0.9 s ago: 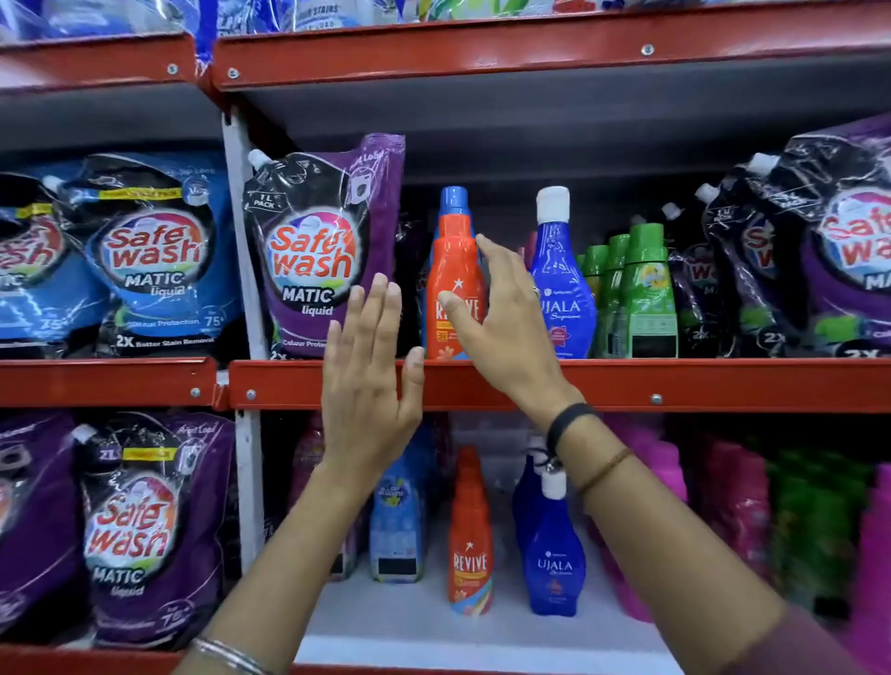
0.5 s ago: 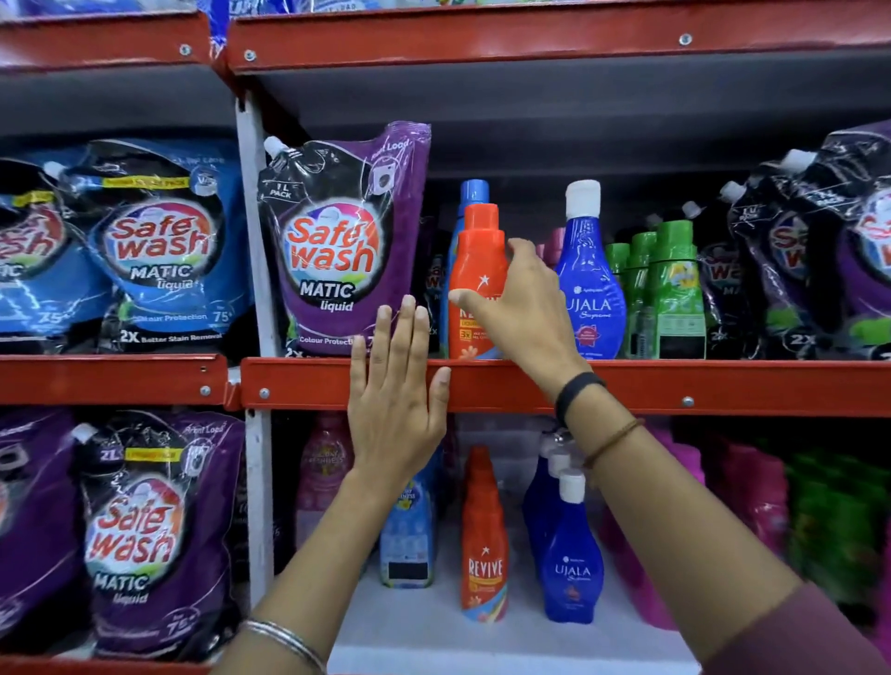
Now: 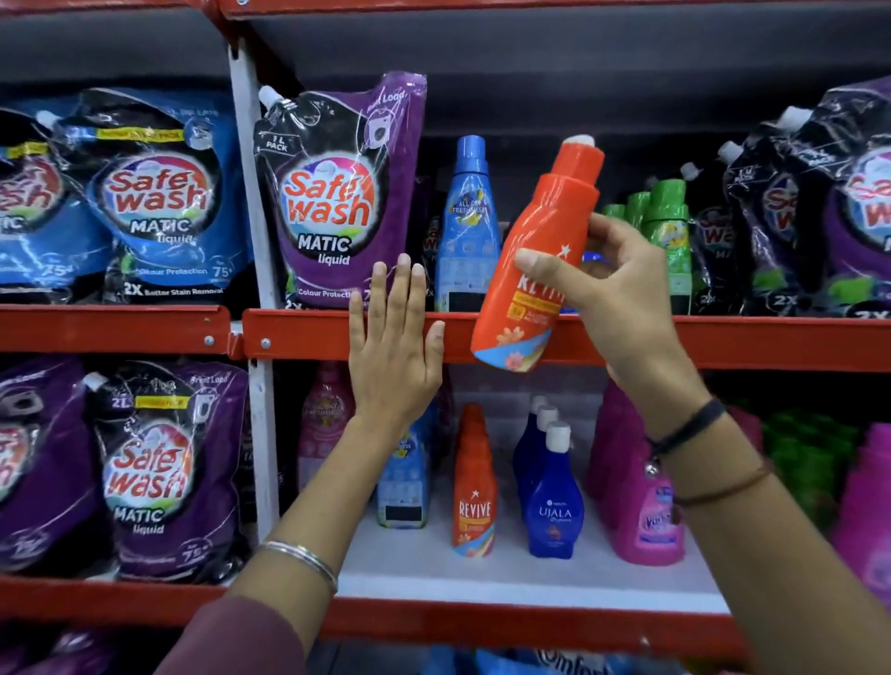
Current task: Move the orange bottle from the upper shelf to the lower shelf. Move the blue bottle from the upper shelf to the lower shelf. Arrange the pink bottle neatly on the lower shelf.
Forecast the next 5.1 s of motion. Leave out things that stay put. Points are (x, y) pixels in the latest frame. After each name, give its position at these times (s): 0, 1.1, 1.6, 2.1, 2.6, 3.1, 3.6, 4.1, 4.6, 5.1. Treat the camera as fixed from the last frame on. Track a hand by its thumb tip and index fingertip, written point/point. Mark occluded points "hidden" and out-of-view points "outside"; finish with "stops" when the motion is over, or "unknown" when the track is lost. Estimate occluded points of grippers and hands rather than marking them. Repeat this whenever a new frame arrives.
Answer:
orange Revive bottle: (536, 259) (477, 531) stops
dark blue Ujala bottle: (593, 260) (593, 260) (593, 260) (578, 237) (661, 204) (610, 441) (568, 526) (572, 528) (581, 531) (581, 531)
pink Vanish bottle: (867, 515) (867, 515) (867, 515) (867, 515) (867, 515) (867, 515) (867, 515) (867, 515) outside (874, 521)
left hand: (433, 320)/(413, 265) (452, 334)/(438, 283) (473, 335)/(455, 278) (516, 331)/(493, 279) (516, 329)/(493, 277) (513, 334)/(494, 280) (513, 333)/(495, 282) (519, 333)/(500, 279) (587, 322)/(567, 267) (589, 323)/(567, 268)
right hand: (518, 254)/(557, 219) (459, 532)/(487, 484) (550, 423)/(569, 391) (568, 254)/(582, 239) (644, 226)/(669, 200) (598, 464)/(619, 427) (565, 542)/(577, 508) (576, 537)/(584, 502) (852, 479)/outside (840, 535)/outside

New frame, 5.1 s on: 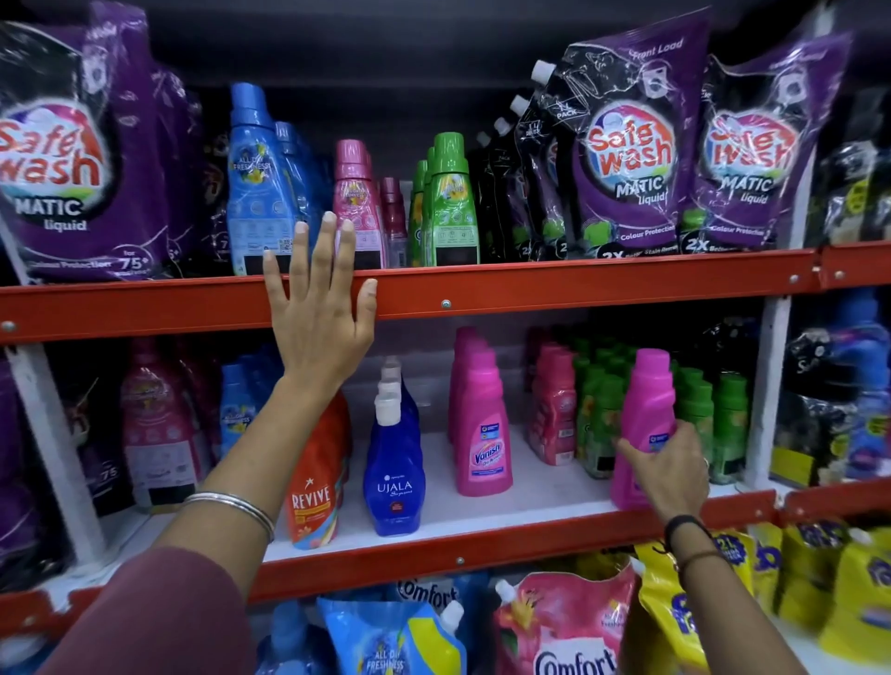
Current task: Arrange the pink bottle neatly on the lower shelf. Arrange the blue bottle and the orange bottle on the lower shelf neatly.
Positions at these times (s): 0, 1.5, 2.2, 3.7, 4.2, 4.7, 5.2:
pink Vanish bottle: (645, 429) (488, 443) stops
left hand: (368, 277)/(342, 223) (399, 350)/(391, 301) (479, 458)/(469, 431) (356, 475)/(380, 442) (291, 493)/(315, 452) (231, 492)/(273, 459) (230, 492)/(279, 465)
right hand: (615, 444)/(667, 436) (501, 426)/(522, 437) (548, 444)/(518, 439) (442, 464)/(413, 459) (383, 491)/(374, 462) (327, 476)/(323, 464) (347, 477)/(332, 472)

